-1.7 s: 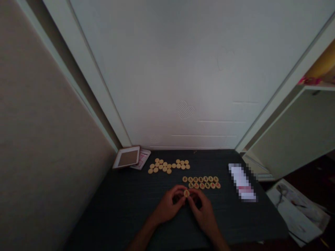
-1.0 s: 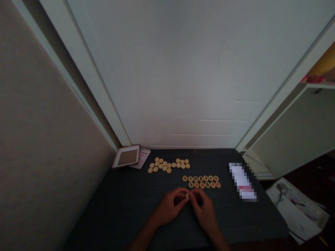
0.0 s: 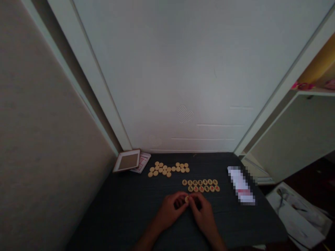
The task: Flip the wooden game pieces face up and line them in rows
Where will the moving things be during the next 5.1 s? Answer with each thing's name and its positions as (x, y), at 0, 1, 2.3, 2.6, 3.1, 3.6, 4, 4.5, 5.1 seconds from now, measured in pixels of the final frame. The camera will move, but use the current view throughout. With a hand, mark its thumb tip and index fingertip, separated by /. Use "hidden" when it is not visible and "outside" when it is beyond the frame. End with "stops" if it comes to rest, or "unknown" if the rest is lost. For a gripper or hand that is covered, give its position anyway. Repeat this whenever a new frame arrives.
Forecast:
round wooden piece with red character: (187, 199) (185, 189) stops
round wooden piece with black character: (169, 174) (169, 174) hidden (184, 202) (185, 200) (184, 199) (182, 201) (183, 199) (185, 203)
left hand: (189, 204)/(190, 198) (182, 195)/(187, 192) (177, 205)/(180, 203) (183, 201)/(185, 202) (187, 204)/(188, 197) (185, 204)/(187, 197) (186, 207)/(188, 199) (185, 205)/(187, 196) (185, 206)/(188, 199)
right hand: (189, 199)/(188, 201) (195, 201)/(189, 191) (191, 204)/(186, 201) (186, 209)/(184, 205) (188, 203)/(185, 201) (187, 201)/(185, 201) (185, 201)/(186, 200) (186, 202)/(185, 199) (188, 201)/(186, 201)

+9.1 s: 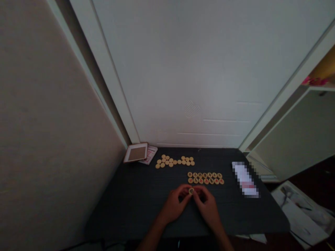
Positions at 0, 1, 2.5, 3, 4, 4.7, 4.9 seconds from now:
round wooden piece with black character: (191, 190) (188, 190) hidden (176, 180) (184, 174) stops
left hand: (192, 195)/(193, 189) (189, 193)/(190, 187) (184, 174)/(183, 176) (179, 182)/(181, 173) (183, 177)/(188, 175) (180, 174)/(182, 174) (179, 173)/(181, 174)
right hand: (193, 192)/(192, 190) (191, 194)/(189, 188) (193, 192)/(190, 194) (192, 192)/(190, 194) (194, 191)/(190, 191) (199, 176)/(196, 176) (197, 162)/(195, 159)

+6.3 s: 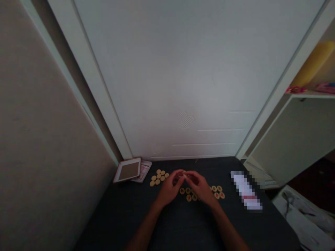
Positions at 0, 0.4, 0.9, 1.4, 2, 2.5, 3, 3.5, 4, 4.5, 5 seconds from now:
left hand: (184, 177)/(184, 171) (183, 169)/(182, 165) (182, 173)/(183, 174) (183, 174)/(183, 171) (182, 175)/(185, 171) (185, 180)/(188, 174) stops
right hand: (187, 178)/(184, 173) (183, 172)/(180, 167) (184, 177)/(182, 172) (185, 177)/(183, 171) (185, 176)/(184, 172) (186, 175)/(187, 175) stops

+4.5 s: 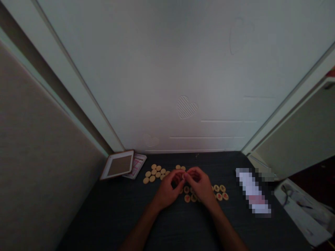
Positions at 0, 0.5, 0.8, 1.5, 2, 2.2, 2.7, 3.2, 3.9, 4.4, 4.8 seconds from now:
round wooden piece with red character: (184, 176) (185, 174) (184, 174) (184, 177) (181, 182) (178, 200) (179, 199) stops
left hand: (185, 180)/(185, 173) (184, 179)/(186, 173) (185, 180)/(186, 173) (185, 181)/(185, 175) (181, 187)/(184, 179) (179, 205)/(182, 196) (179, 206)/(179, 198) (179, 204)/(180, 199) (183, 178)/(187, 174) (189, 175)/(193, 173) (190, 178)/(192, 171)
right hand: (185, 174)/(187, 174) (185, 175)/(185, 172) (185, 174)/(186, 172) (186, 175)/(185, 173) (188, 172)/(187, 173) (190, 172)/(188, 172) (207, 179)/(204, 180) (227, 207)/(228, 199) (229, 207)/(229, 199) (233, 211)/(233, 205) (234, 214)/(234, 207)

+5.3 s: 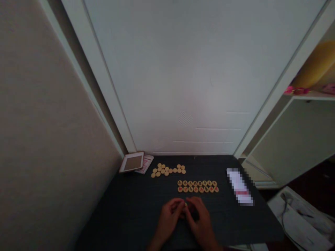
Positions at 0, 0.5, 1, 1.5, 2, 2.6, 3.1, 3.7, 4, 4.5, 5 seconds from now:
round wooden piece with black character: (185, 204) (181, 205) (181, 204) (182, 199) stops
left hand: (184, 202)/(186, 203) (181, 208)/(183, 202) (180, 203)/(179, 197) (181, 205)/(182, 199) (181, 206)/(184, 200) (181, 206)/(184, 199) (181, 204)/(183, 199) (179, 201)/(182, 201) (179, 202)/(182, 197) stops
right hand: (189, 210)/(187, 202) (183, 205)/(182, 204) (182, 207)/(180, 199) (183, 202)/(181, 197) (183, 201)/(182, 201) (183, 201)/(182, 200) (184, 200)/(182, 199) (180, 207)/(177, 200) (181, 204)/(179, 198) (182, 202)/(180, 200) (183, 202)/(181, 200)

